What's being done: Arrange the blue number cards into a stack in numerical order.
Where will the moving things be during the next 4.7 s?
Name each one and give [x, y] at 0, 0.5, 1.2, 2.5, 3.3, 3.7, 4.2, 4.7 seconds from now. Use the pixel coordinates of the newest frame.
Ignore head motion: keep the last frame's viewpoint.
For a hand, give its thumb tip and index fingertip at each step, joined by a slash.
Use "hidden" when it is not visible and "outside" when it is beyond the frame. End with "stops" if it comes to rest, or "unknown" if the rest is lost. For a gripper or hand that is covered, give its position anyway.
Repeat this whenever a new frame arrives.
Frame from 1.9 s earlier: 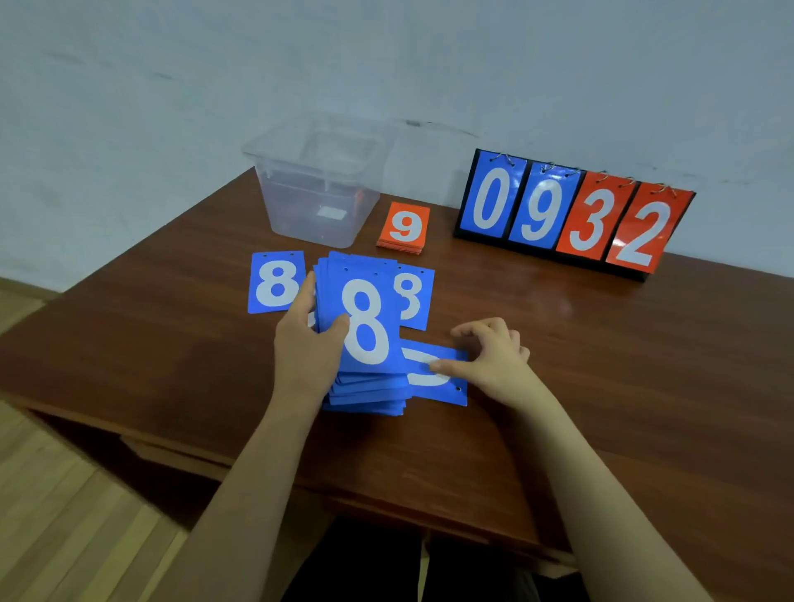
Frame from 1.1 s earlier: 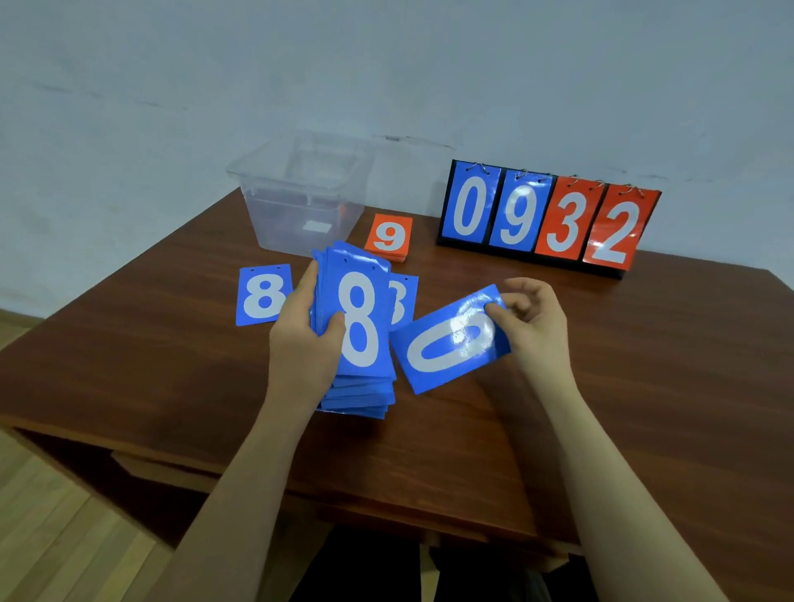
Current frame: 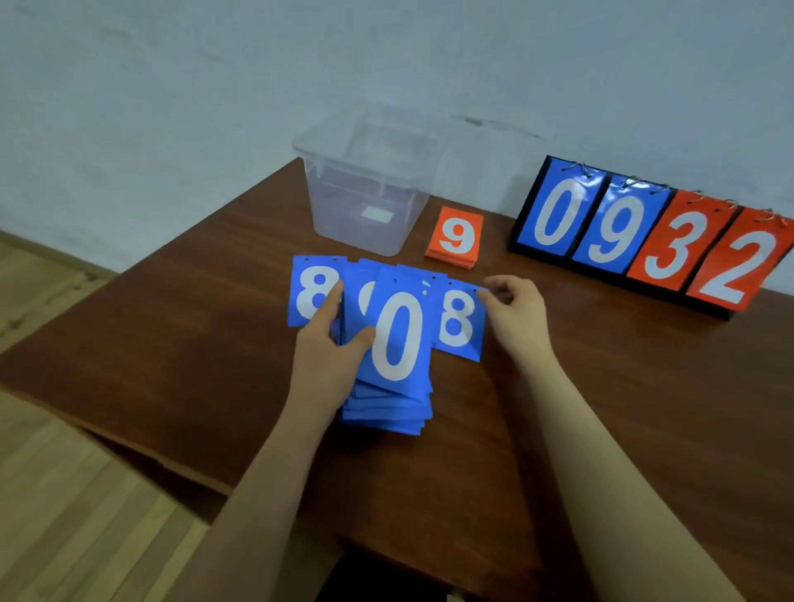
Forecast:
stack of blue number cards: [387, 348] [398, 331] [412, 350] [350, 323] [399, 335] [328, 310] [318, 305] [338, 319]
blue 0 card: [397, 336] [404, 319] [408, 323] hidden hidden hidden hidden hidden
blue 8 card: [457, 319] [462, 325] [457, 332] [350, 311] [370, 298] hidden hidden hidden
blue 3 card: [423, 283] hidden hidden [454, 293] [407, 317] [334, 296] [324, 291] [343, 306]
blue 9 card: [396, 306] [396, 306] [396, 306] [396, 306] [391, 310] [389, 311] [393, 308] [434, 294]
left hand: [374, 325]/[342, 276] [381, 310]/[351, 267] [395, 326]/[371, 277] [331, 302]/[302, 265] [382, 311]/[356, 272] [315, 294]/[282, 254] [303, 288]/[274, 247] [321, 301]/[288, 250]
right hand: [482, 288]/[483, 282] [464, 311]/[489, 288] [501, 288]/[510, 267] [494, 270]/[501, 249] [440, 280]/[443, 251] [398, 299]/[428, 278] [397, 306]/[425, 270] [480, 255]/[485, 241]

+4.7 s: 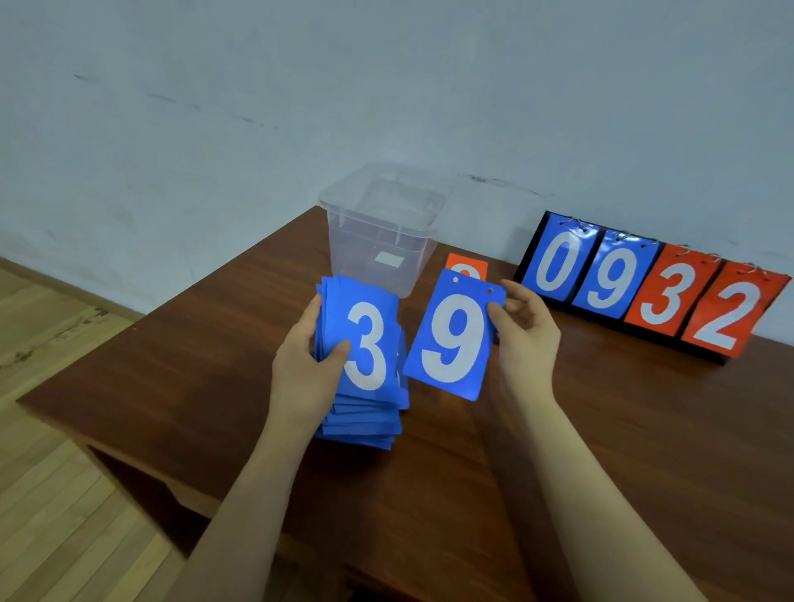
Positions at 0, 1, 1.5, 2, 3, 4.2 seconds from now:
stack of blue number cards: [361, 357] [319, 357] [336, 365] [395, 372] [311, 352] [376, 367]
blue 9 card: [453, 336] [325, 353] [341, 361] [389, 353] hidden hidden
blue 6 card: [399, 389] [388, 371] [414, 368] [440, 360] [314, 349] [374, 362]
blue 8 card: [343, 324] [343, 324] [343, 324] [343, 324] [370, 338] [454, 378]
left hand: [346, 340]/[318, 291] [306, 335]/[272, 298] [324, 344]/[294, 304] [382, 349]/[361, 308] [291, 331]/[265, 297] [358, 340]/[338, 304]
right hand: [495, 300]/[500, 287] [380, 353]/[405, 314] [442, 341]/[450, 326] [475, 315]/[482, 303] [384, 352]/[381, 327] [464, 351]/[472, 326]

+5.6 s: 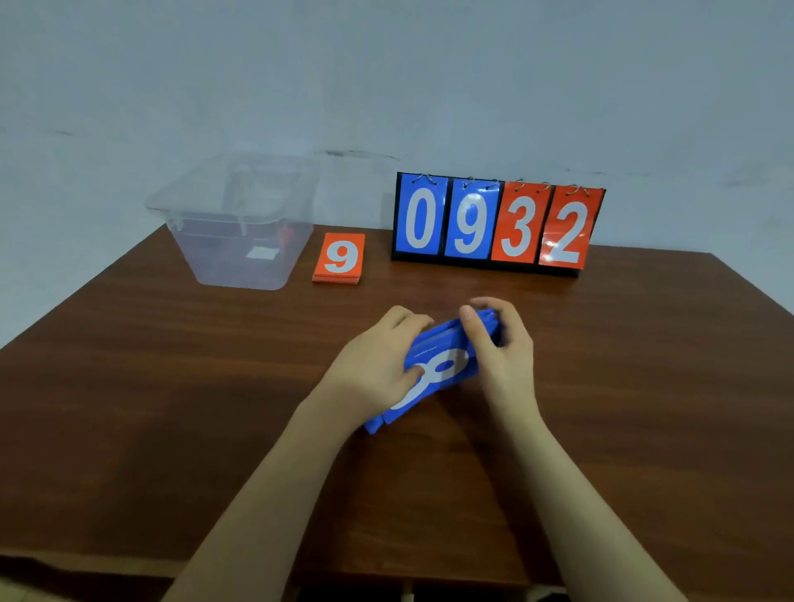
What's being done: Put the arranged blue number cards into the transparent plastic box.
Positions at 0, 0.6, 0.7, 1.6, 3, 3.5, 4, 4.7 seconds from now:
stack of blue number cards: [434, 364] [434, 383] [433, 385] [431, 393] [399, 296] [317, 161] [226, 149] [218, 200]
blue 8 card: [429, 374] [433, 393] [433, 394] [431, 396] [398, 302] [316, 163] [227, 149] [218, 199]
left hand: [428, 358]/[438, 304] [421, 372]/[374, 324] [427, 372]/[376, 318] [387, 334]/[382, 351] [383, 273]/[372, 236] [302, 159]/[281, 147] [191, 190]/[181, 168] [164, 187]/[173, 186]
right hand: [462, 311]/[466, 306] [479, 332]/[479, 355] [475, 335]/[476, 356] [485, 340]/[474, 355] [428, 274]/[450, 241] [339, 156]/[341, 114] [243, 145]/[238, 125] [230, 193]/[215, 180]

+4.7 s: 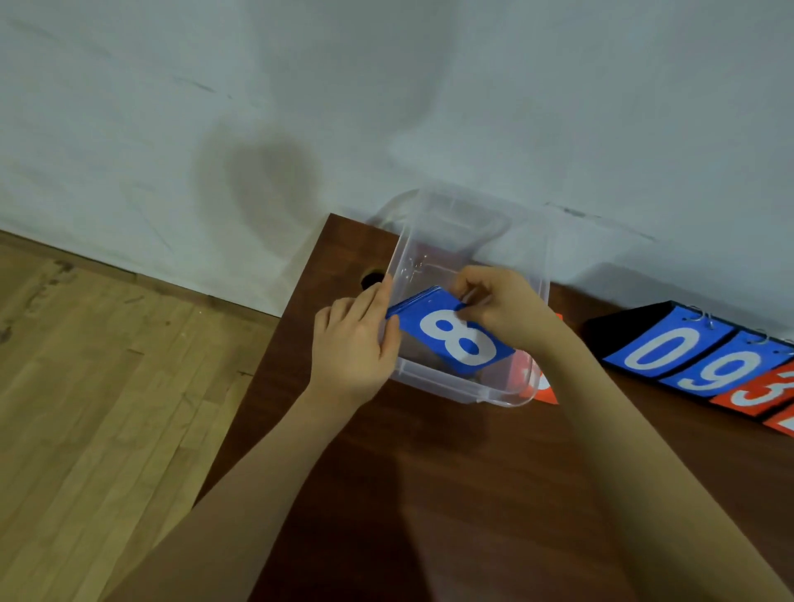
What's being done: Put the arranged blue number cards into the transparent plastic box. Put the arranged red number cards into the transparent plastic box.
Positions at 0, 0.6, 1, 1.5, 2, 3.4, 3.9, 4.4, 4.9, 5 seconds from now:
stack of blue number cards: [452, 333] [461, 342] [449, 355] [444, 359] stops
blue 8 card: [455, 336] [463, 346] [450, 357] stops
stack of red number cards: [536, 376] [536, 376] [536, 376] [536, 376] [536, 376] [551, 437] [569, 443] [608, 462] [641, 415] [638, 385]
left hand: [395, 317]/[386, 280] [408, 315]/[405, 284] [409, 319]/[403, 284] [412, 318]/[397, 283] [586, 372]/[572, 338] [545, 445]/[535, 400] [555, 446]/[559, 388] [598, 445]/[584, 401] [626, 402]/[613, 351] [623, 370]/[607, 318]
right hand: [460, 312]/[452, 302] [459, 319]/[440, 311] [445, 330]/[428, 322] [446, 304]/[438, 273] [622, 349]/[612, 331] [567, 429]/[578, 399] [594, 431]/[604, 408] [640, 448]/[655, 423] [668, 406]/[677, 377] [661, 378]/[671, 358]

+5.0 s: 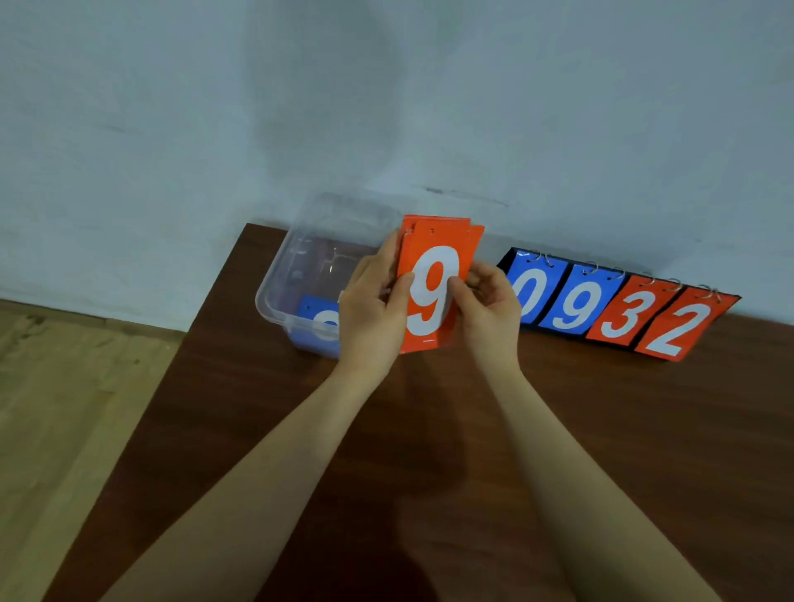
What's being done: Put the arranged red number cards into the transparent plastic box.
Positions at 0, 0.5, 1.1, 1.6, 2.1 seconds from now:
stack of red number cards: [433, 284] [353, 187] [343, 259] [353, 263] [351, 276]
left hand: [408, 269]/[393, 233] [296, 225]/[283, 194] [282, 239]/[279, 207] [283, 245]/[277, 210] [289, 246]/[282, 210]
right hand: [454, 278]/[463, 263] [372, 171]/[373, 144] [338, 245]/[332, 235] [351, 244]/[340, 239] [340, 254]/[329, 245]

